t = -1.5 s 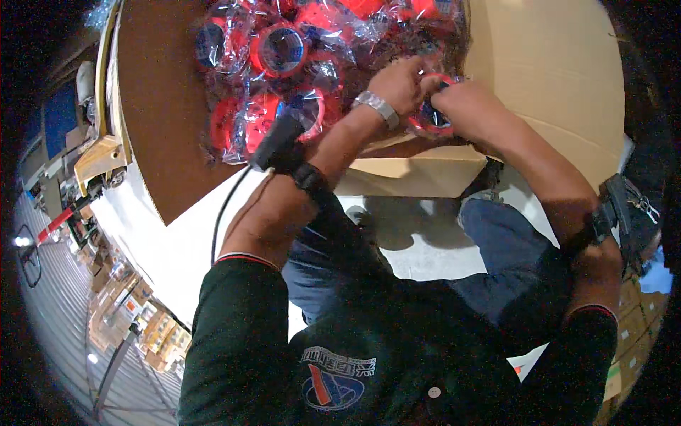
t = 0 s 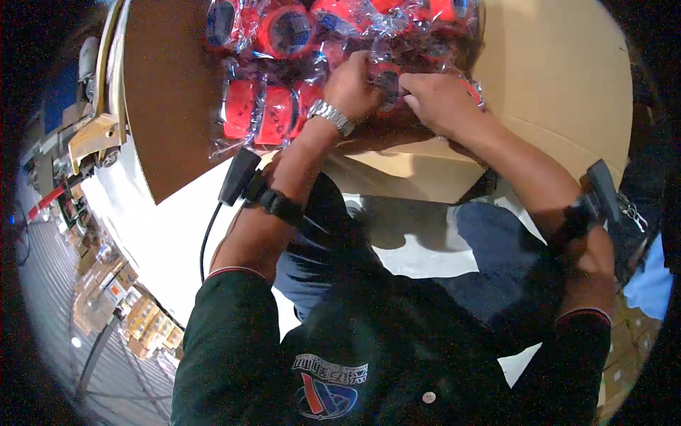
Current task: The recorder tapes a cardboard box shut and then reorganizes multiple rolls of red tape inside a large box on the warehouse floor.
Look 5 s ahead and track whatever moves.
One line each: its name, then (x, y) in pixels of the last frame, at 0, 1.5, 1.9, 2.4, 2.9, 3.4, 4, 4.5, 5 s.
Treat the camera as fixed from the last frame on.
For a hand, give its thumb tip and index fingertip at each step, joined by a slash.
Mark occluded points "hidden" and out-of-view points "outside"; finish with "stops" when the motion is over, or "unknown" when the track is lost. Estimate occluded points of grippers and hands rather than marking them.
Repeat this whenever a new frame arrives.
wrapped red tape roll: (460, 98) (438, 105) (445, 105) (447, 107) (437, 109) (425, 115) stops
wrapped red tape roll: hidden (394, 104) (394, 104) (394, 104) (394, 106) (388, 113) (397, 108) (391, 107) (361, 117)
left hand: (377, 85)/(366, 55) (391, 104)/(401, 80) (381, 84)/(381, 70) (371, 61)/(363, 57) (387, 116)/(391, 107) (387, 101)/(391, 91) (353, 100)/(354, 87) (334, 102)/(338, 91) (351, 96)/(345, 87)
right hand: (409, 99)/(410, 89) (460, 70)/(461, 65) (458, 76)/(459, 71) (458, 77)/(459, 71) (438, 85)/(436, 79) (403, 113)/(403, 110) (407, 92)/(404, 87) (408, 68)/(408, 61) (396, 76)/(395, 69)

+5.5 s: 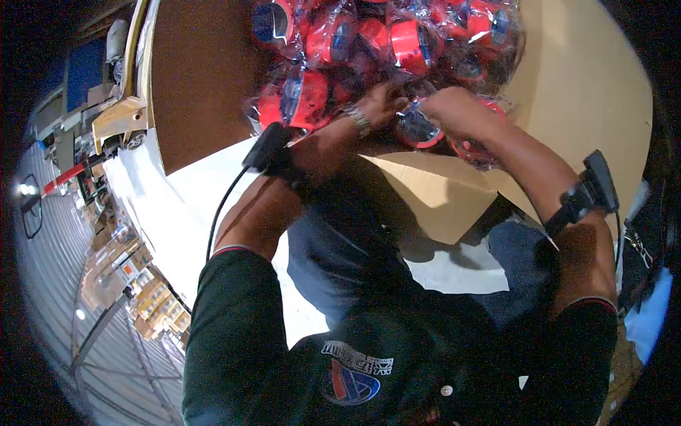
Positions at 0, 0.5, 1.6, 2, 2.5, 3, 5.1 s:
wrapped red tape roll: hidden hidden hidden hidden hidden (335, 37) (372, 98)
large open cardboard box: (388, 64) (388, 64) (388, 64) (388, 64) (388, 64) (388, 64) (338, 76)
left hand: (402, 99)/(405, 89) (364, 78)/(373, 51) (413, 124)/(413, 96) (414, 121)/(404, 100) (448, 69)/(455, 54) (324, 36)/(298, 22) (295, 198)/(292, 167)
right hand: (437, 117)/(435, 113) (441, 113)/(441, 107) (466, 110)/(463, 104) (441, 137)/(439, 129) (493, 121)/(493, 113) (541, 72)/(542, 67) (443, 148)/(443, 147)

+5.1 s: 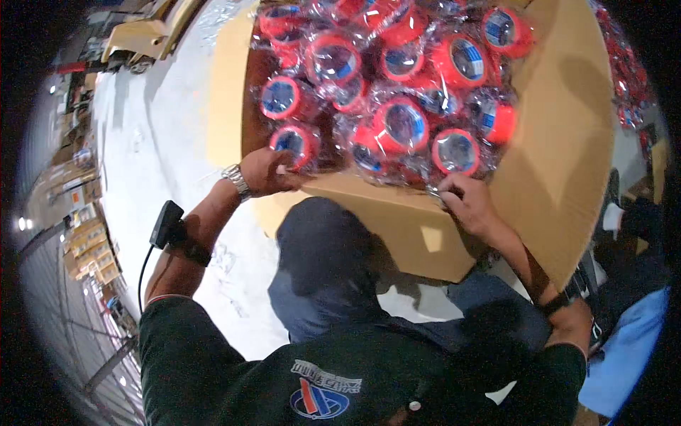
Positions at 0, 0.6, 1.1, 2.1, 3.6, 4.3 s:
wrapped red tape roll: (455, 152) (455, 152) (455, 152) (438, 167) (314, 104) (314, 104)
wrapped red tape roll: (399, 126) (318, 102) hidden hidden hidden hidden
wrapped red tape roll: hidden hidden hidden hidden (458, 164) (373, 146)
left hand: (282, 192)/(290, 160) (313, 130)/(308, 98) (403, 141)/(418, 107) (438, 156)/(438, 134) (462, 170)/(455, 154) (369, 130)/(376, 102)
right hand: (445, 192)/(444, 191) (467, 178)/(464, 176) (461, 211)/(463, 205) (472, 203)/(472, 197) (478, 194)/(479, 189) (471, 166)/(469, 169)

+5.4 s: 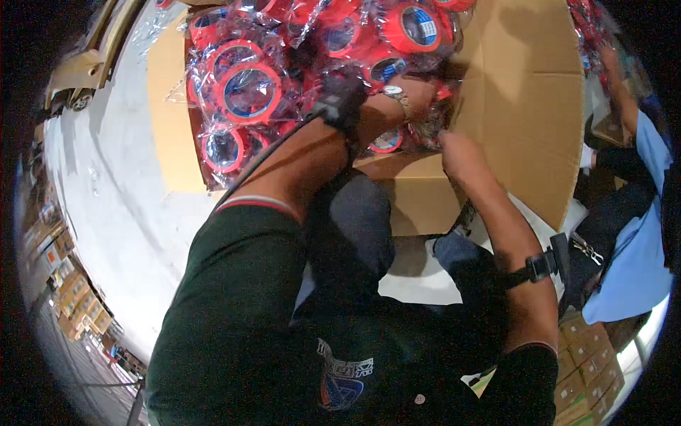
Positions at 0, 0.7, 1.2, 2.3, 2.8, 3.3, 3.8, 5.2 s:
wrapped red tape roll: (436, 96) (439, 81) (331, 64) (350, 59) stops
left hand: (432, 108)/(433, 84) (423, 77)/(414, 62) (307, 61)/(309, 33) (434, 96)/(439, 87) (399, 89)/(413, 80) (391, 87)/(396, 83) (395, 87)/(399, 84) (435, 134)/(443, 117)
right hand: (448, 147)/(445, 146) (431, 137)/(431, 133) (416, 100)/(417, 98) (436, 114)/(431, 112) (420, 139)/(422, 137) (386, 110)/(387, 109) (435, 128)/(436, 127) (444, 143)/(445, 139)

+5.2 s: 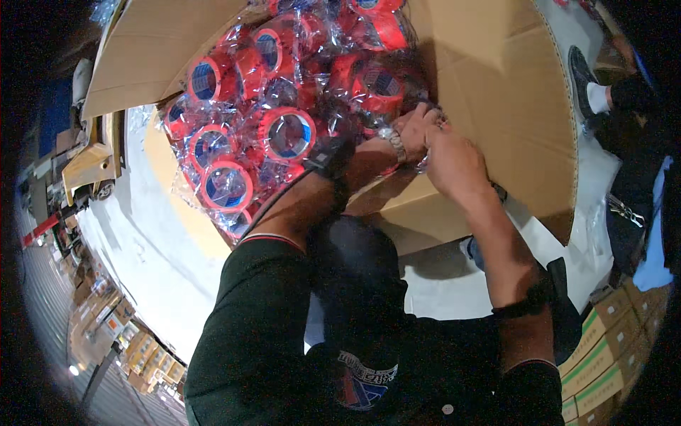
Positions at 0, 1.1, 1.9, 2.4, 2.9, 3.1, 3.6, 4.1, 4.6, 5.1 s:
wrapped red tape roll: (378, 89) (418, 95) (417, 93) (394, 77) (417, 85) (417, 85) hidden hidden hidden hidden
wrapped red tape roll: hidden hidden hidden hidden hidden hidden (413, 115) (397, 133) (405, 139) (439, 148)
left hand: (432, 136)/(436, 115) (410, 110)/(411, 90) (421, 118)/(413, 76) (407, 98)/(402, 73) (391, 40)/(377, 31) (359, 16)/(351, 11) (410, 106)/(409, 94) (421, 46)/(396, 19) (387, 125)/(402, 110) (431, 133)/(428, 122)
right hand: (437, 149)/(438, 144) (439, 113)/(444, 108) (431, 116)/(433, 111) (426, 123)/(424, 114) (430, 116)/(429, 106) (421, 108)/(422, 97) (427, 129)/(425, 123) (431, 121)/(429, 114) (440, 120)/(438, 110) (444, 110)/(441, 99)

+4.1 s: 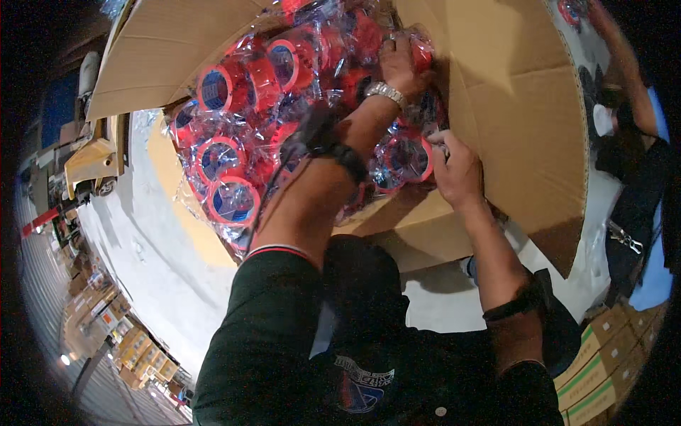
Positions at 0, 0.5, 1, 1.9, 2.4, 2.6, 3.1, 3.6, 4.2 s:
wrapped red tape roll: (410, 158) (416, 161) (449, 172) (439, 165) stops
wrapped red tape roll: hidden (374, 121) (374, 121) (427, 110) (450, 107) (427, 105) stops
left hand: (437, 65)/(414, 36) (398, 144)/(413, 130) (440, 155)/(438, 143) (420, 98)/(409, 86) (417, 64)/(413, 53) (395, 57)/(395, 48) (400, 80)/(401, 75) (379, 66)/(370, 49) (377, 27)/(373, 21)
right hand: (443, 145)/(441, 137) (453, 146)/(451, 135) (458, 136)/(456, 125) (439, 124)/(437, 118) (452, 139)/(451, 131) (434, 140)/(433, 131) (430, 91)/(427, 87) (409, 59)/(413, 52) (407, 57)/(413, 60)

